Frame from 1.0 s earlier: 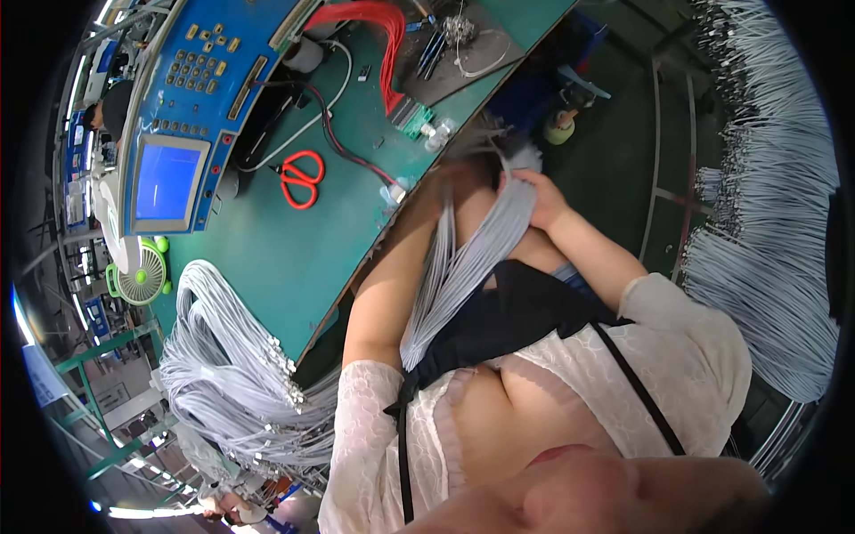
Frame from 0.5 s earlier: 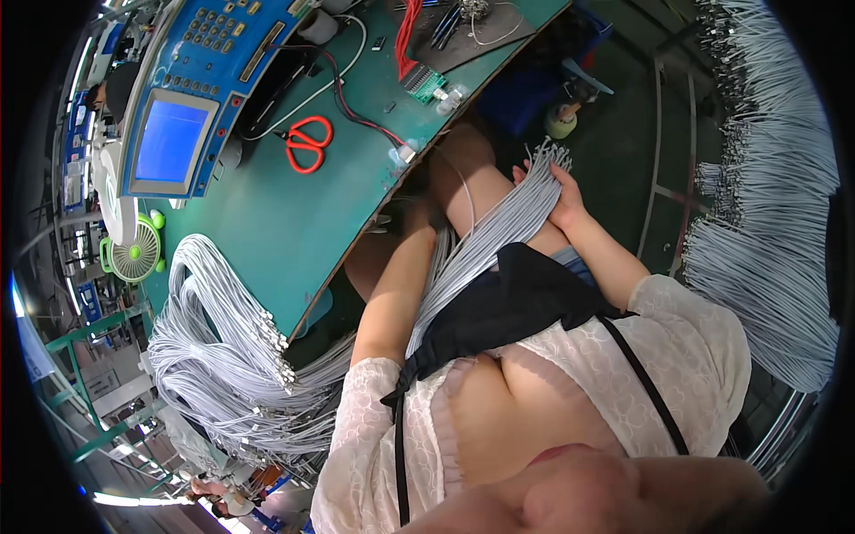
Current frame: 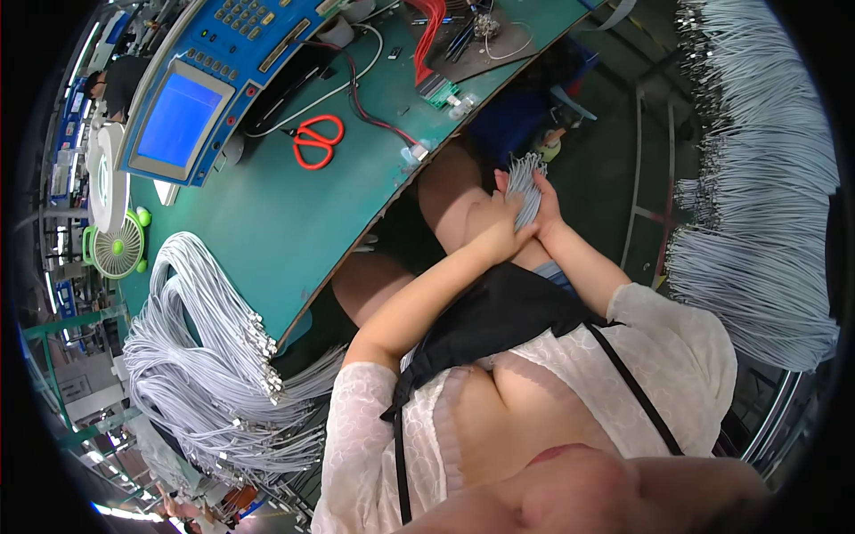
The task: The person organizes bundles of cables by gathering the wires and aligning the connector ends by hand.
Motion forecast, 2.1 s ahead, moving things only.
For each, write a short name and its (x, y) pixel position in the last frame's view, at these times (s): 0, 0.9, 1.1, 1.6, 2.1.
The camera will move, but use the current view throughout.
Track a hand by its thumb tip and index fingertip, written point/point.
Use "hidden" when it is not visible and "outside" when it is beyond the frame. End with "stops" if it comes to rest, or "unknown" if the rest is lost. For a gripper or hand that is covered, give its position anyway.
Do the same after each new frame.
bundle of gray cables with metal USB connectors: (525, 203) (423, 218) (426, 220) (440, 217) (435, 219)
left hand: (533, 230)/(518, 198) (438, 215)/(429, 195) (446, 217)/(431, 198) (464, 209)/(446, 188) (457, 211)/(444, 192)
right hand: (534, 169)/(508, 171) (452, 255)/(437, 232) (451, 213)/(425, 192) (445, 175)/(447, 183) (450, 162)/(458, 174)

